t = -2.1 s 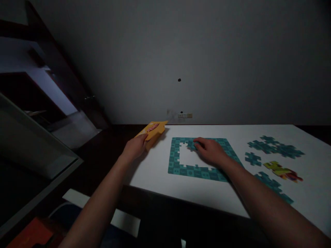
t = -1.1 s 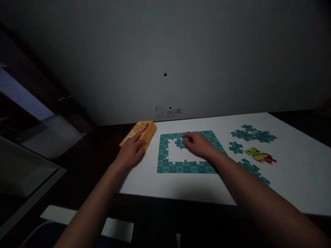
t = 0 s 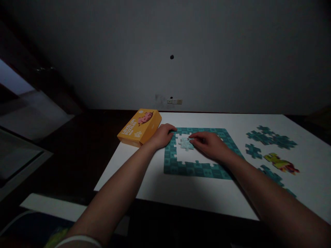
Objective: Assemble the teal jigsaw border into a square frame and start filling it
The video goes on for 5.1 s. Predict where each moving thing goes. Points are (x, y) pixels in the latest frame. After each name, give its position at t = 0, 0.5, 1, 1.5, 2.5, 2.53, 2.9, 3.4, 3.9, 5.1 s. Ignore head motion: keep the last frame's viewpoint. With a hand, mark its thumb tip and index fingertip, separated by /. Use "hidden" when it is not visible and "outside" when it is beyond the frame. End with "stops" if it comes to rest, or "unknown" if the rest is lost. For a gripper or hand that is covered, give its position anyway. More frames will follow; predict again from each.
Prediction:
teal puzzle piece: (186, 143) (180, 146) (180, 146) (180, 146) (191, 145) (191, 144) (205, 158) (206, 174) (196, 174) (165, 175)
teal puzzle piece: hidden hidden hidden hidden hidden hidden (273, 181) (257, 189) (232, 186) (201, 182)
teal puzzle piece: hidden hidden hidden hidden hidden hidden hidden hidden (260, 176) (232, 186)
left hand: (172, 133)/(177, 131) (172, 133)/(177, 132) (172, 133)/(177, 132) (172, 133)/(177, 132) (186, 143)/(189, 140) (186, 142)/(189, 139) (202, 157)/(202, 152) (200, 168)/(205, 165) (190, 167)/(195, 165) (199, 199)/(208, 178)
right hand: (190, 140)/(187, 140) (185, 142)/(179, 142) (186, 143)/(181, 142) (186, 144)/(182, 142) (263, 146)/(248, 138) (270, 151)/(254, 142) (281, 195)/(276, 179) (272, 197)/(261, 183) (271, 182)/(258, 170) (260, 181)/(246, 172)

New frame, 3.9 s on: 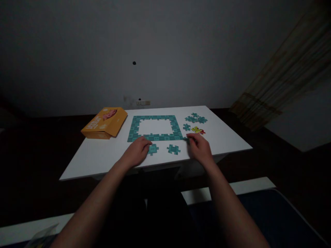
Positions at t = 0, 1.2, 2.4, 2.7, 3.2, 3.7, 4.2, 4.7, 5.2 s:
teal puzzle piece: (152, 149) (130, 154) stops
teal puzzle piece: (174, 149) (156, 152) (154, 149) stops
teal puzzle piece: (186, 139) (173, 149) stops
teal puzzle piece: hidden (183, 138) (190, 147) stops
teal puzzle piece with yellow-green face: (196, 130) (196, 130) (196, 130) (196, 130) (197, 128) (201, 144) stops
left hand: (148, 144)/(152, 144) (155, 164)/(160, 149) (176, 162)/(180, 150) stops
right hand: (189, 140)/(185, 136) (185, 141)/(180, 139) (195, 162)/(189, 151) (195, 158)/(189, 147) (196, 131)/(197, 128) (213, 151)/(205, 145) (203, 149)/(207, 143) (204, 148)/(205, 142) (205, 150)/(205, 140)

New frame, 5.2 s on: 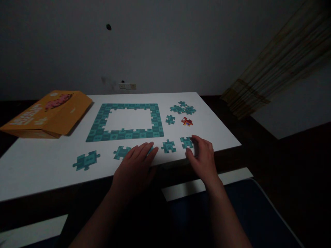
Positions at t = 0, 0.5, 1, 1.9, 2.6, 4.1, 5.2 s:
teal puzzle piece with red face: (187, 121) (187, 121) (187, 124) (203, 138) (197, 140) stops
teal puzzle piece: (170, 119) (170, 119) (170, 119) (170, 119) (170, 119) (171, 130) (171, 130)
right hand: (188, 149)/(190, 137) (184, 148)/(187, 139) (188, 126)/(187, 119) (203, 144)/(206, 131) (203, 126)/(197, 118) (180, 130)/(171, 117) (193, 128)/(190, 117)

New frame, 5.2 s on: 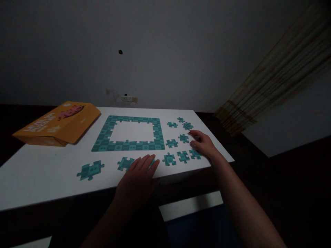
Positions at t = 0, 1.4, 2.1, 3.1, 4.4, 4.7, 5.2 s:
teal puzzle piece: (172, 125) (172, 125) (172, 133) (174, 134) stops
right hand: (191, 143)/(189, 133) (192, 135)/(189, 130) (174, 136)/(170, 127) (181, 136)/(172, 127) (188, 130)/(187, 126) (188, 129)/(189, 123) (188, 129)/(189, 121)

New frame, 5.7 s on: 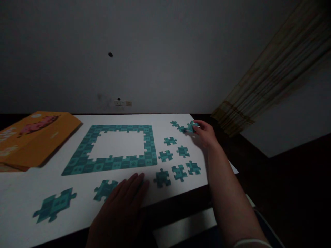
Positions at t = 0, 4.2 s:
teal puzzle piece: (192, 127) (192, 148)
right hand: (191, 126)/(193, 123) (182, 126)/(179, 123)

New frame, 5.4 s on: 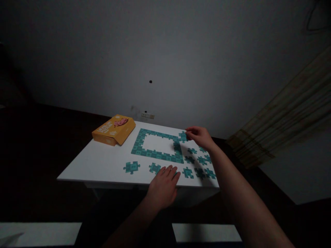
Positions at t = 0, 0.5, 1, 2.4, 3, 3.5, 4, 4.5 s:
teal puzzle piece: (155, 168) (155, 168) (155, 168) (156, 170) (151, 141) (146, 142) stops
left hand: (178, 189)/(180, 173) (180, 191)/(181, 170) (178, 188)/(178, 165) (130, 175)/(132, 165) (142, 143)/(145, 136) (143, 151)/(144, 141) stops
right hand: (184, 133)/(184, 131) (186, 141)/(185, 141) (187, 145)/(186, 144) (158, 173)/(156, 164) (154, 139)/(152, 138) (150, 140)/(148, 139) stops

